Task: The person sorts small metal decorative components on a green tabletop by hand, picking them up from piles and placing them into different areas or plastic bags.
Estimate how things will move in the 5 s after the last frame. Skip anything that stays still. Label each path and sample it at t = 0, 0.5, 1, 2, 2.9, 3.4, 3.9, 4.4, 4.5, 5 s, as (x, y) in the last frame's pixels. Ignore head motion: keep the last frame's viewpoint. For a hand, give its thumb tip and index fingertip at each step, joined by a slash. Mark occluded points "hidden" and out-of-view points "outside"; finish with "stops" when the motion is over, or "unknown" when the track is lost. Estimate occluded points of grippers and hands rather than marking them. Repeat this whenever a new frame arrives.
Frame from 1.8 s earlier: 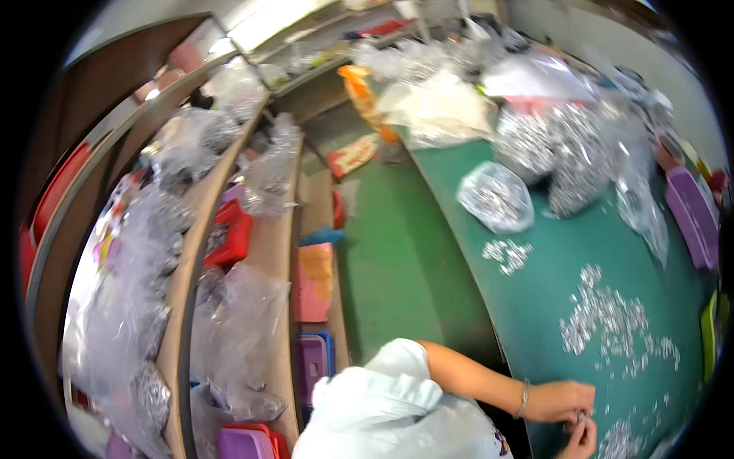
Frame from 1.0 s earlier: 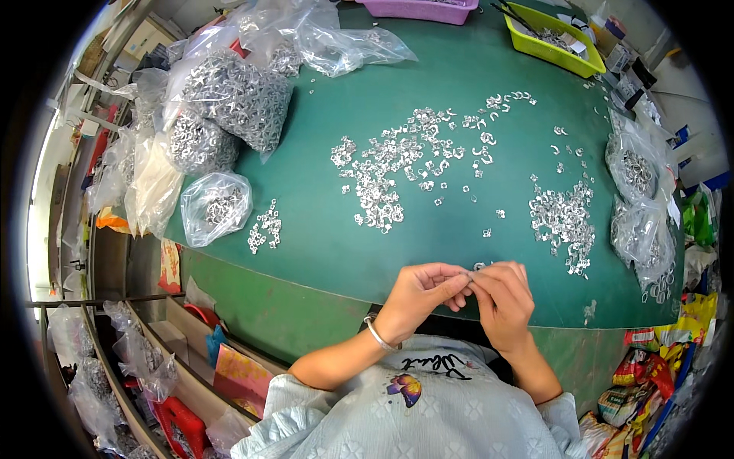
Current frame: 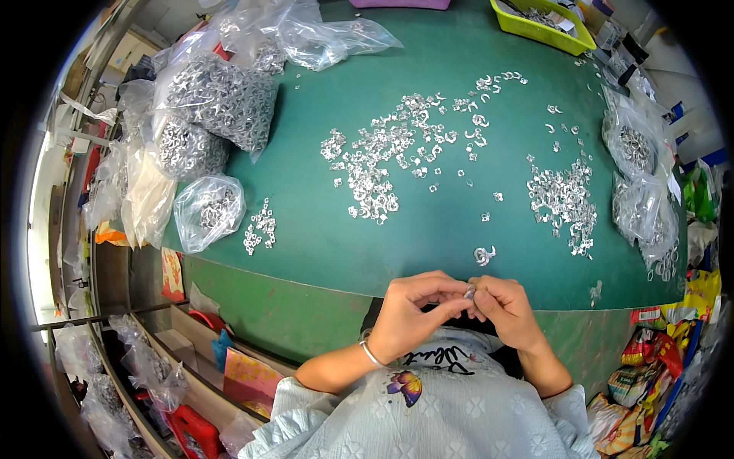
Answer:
small silver metal charm: (470, 293) (466, 293) (469, 303) (460, 297) (462, 335) (462, 356) (464, 343) (474, 325) (473, 325) (488, 298)
left hand: (462, 303)/(470, 289) (455, 295)/(461, 284) (447, 304)/(465, 292) (453, 304)/(459, 287) (451, 328)/(454, 323) (452, 343)/(459, 335) (451, 337)/(458, 331) (464, 317)/(469, 314) (467, 311)/(471, 312) (475, 288)/(484, 297)
right hand: (475, 291)/(472, 308) (465, 296)/(464, 304) (457, 310)/(463, 302) (460, 306)/(460, 294) (463, 325)/(466, 323) (466, 347)/(465, 344) (467, 335)/(466, 324) (477, 320)/(480, 319) (476, 319)/(479, 318) (488, 302)/(488, 282)

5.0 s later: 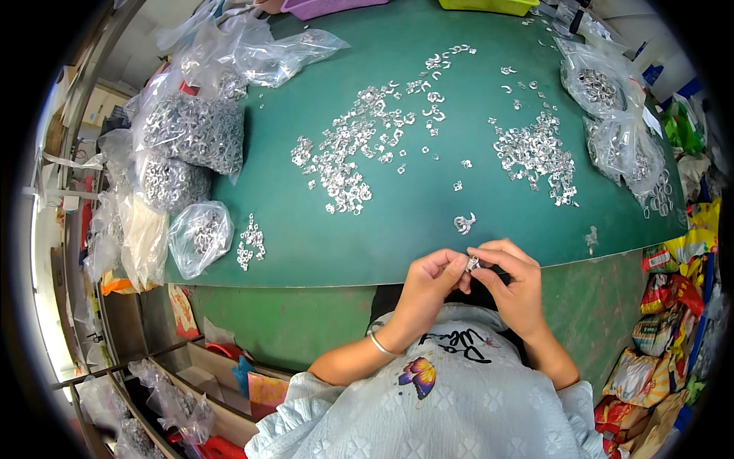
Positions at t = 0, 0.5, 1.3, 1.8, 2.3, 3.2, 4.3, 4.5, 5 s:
small silver metal charm: (473, 264) (472, 268) (487, 264) (555, 228) (607, 203) stops
left hand: (459, 258)/(471, 266) (464, 265)/(480, 261) (481, 272)/(491, 259) (474, 258)/(479, 227) (447, 248)/(458, 240) (444, 253)/(460, 230) (487, 164)/(492, 144) (488, 164)/(490, 153) (451, 228)/(463, 215)
right hand: (476, 270)/(471, 250) (480, 262)/(456, 262) (487, 270)/(488, 261) (552, 235)/(556, 231) (555, 200)/(564, 185) (489, 257)/(495, 230) (531, 160)/(530, 143) (527, 171)/(534, 159) (523, 188)/(522, 172)

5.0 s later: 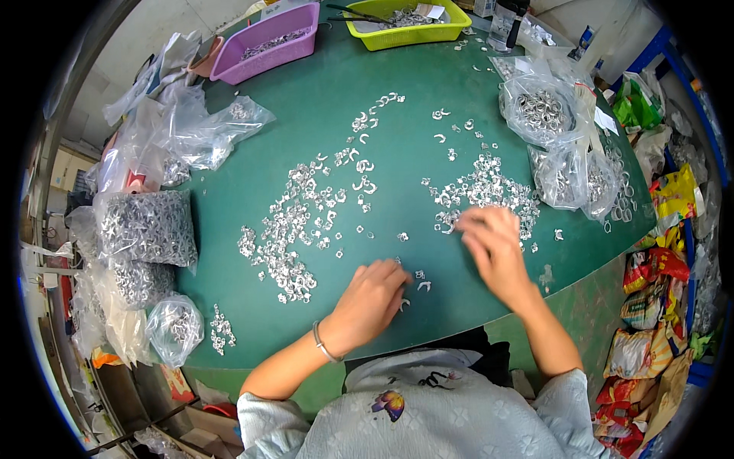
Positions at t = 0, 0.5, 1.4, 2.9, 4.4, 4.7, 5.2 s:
left hand: (398, 296)/(407, 282) (412, 216)/(418, 199) (384, 200)/(390, 191) (427, 258)/(426, 251) (413, 225)/(428, 205) (429, 219)/(430, 209) (419, 255)/(425, 236)
right hand: (466, 243)/(462, 229) (472, 255)/(477, 248) (457, 281)/(460, 276) (451, 275)/(452, 270) (441, 258)/(441, 255) (489, 212)/(485, 203) (453, 182)/(455, 174)

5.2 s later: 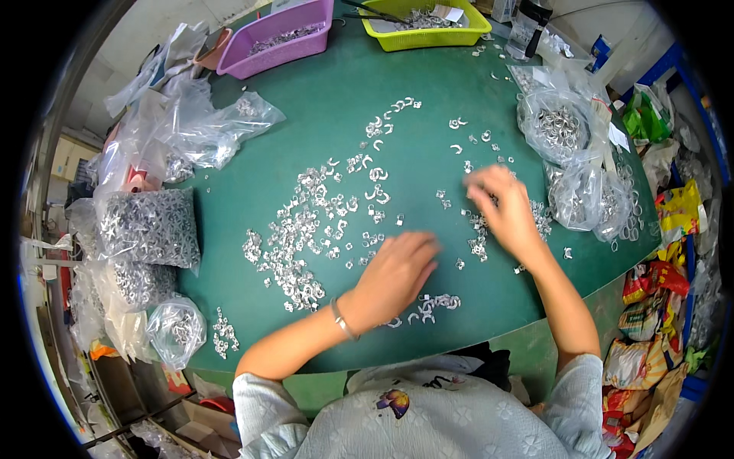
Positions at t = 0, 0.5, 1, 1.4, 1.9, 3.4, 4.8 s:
left hand: (430, 268)/(437, 250) (442, 143)/(443, 126) (444, 133)/(444, 129) (437, 268)/(443, 263) (416, 171)/(420, 159) (386, 132)/(387, 115) (374, 163)/(376, 148)
right hand: (468, 195)/(470, 187) (464, 230)/(467, 223) (461, 130)/(463, 125) (477, 147)/(481, 141) (472, 199)/(468, 195) (399, 126)/(402, 113) (427, 211)/(428, 204)

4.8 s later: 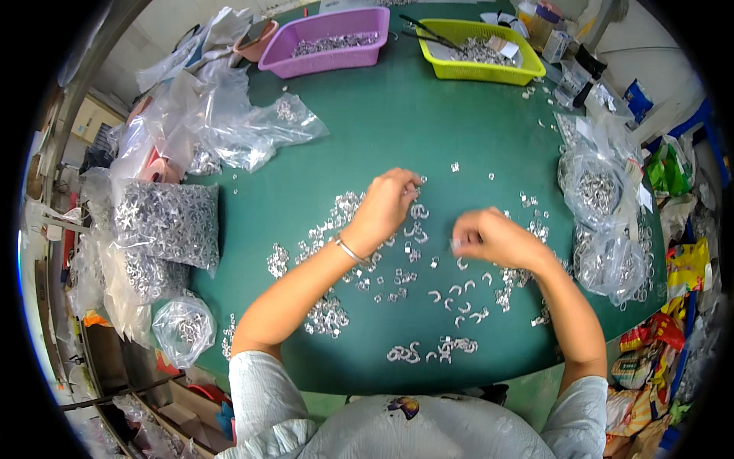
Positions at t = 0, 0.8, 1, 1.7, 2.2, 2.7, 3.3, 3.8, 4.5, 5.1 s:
handful of silver crescent pieces: (434, 349) (434, 349) (434, 349) (461, 343) (442, 344) (442, 344) (442, 344) (442, 344) (442, 344) (459, 339)
left hand: (413, 195)/(418, 181) (402, 260)/(413, 244) (399, 267)/(423, 244) (441, 338)/(480, 322) (407, 234)/(406, 217) (435, 325)/(443, 316) (427, 276)/(425, 269) (431, 315)/(454, 290) (425, 368)/(431, 363) (441, 337)/(447, 332)
right hand: (459, 253)/(461, 246) (491, 284)/(492, 273) (489, 295)/(490, 287) (528, 300)/(529, 291) (436, 218)/(433, 206) (437, 216)/(437, 210) (428, 220)/(425, 214) (472, 283)/(471, 274) (465, 338)/(461, 328) (483, 334)/(483, 323)

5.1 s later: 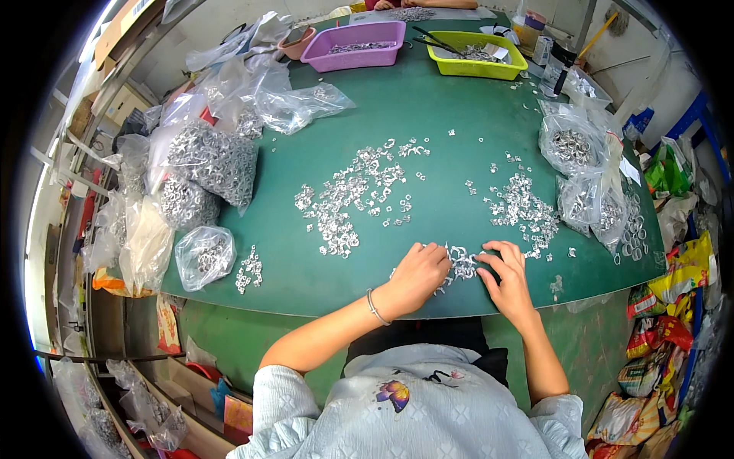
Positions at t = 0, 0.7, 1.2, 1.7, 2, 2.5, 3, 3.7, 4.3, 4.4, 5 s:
handful of silver crescent pieces: (456, 264) (427, 266) (422, 276) (426, 329) (428, 331) (415, 331) (302, 325) hidden hidden hidden hidden
left hand: (442, 275)/(447, 269) (422, 338)/(435, 339) (434, 306)/(470, 321) (429, 308)/(457, 311) (426, 311)/(452, 317) (434, 313)/(457, 319) (302, 309)/(320, 295) (173, 172)/(164, 166) (364, 238)/(363, 211) (345, 235)/(348, 212) (349, 189)/(350, 181)
right hand: (480, 273)/(479, 260) (442, 277)/(439, 242) (443, 314)/(434, 279) (432, 342)/(420, 313) (407, 293)/(394, 270) (433, 362)/(415, 345) (443, 293)/(435, 291) (432, 290)/(425, 287) (364, 195)/(360, 167) (380, 220)/(370, 194) (402, 170)/(399, 162)

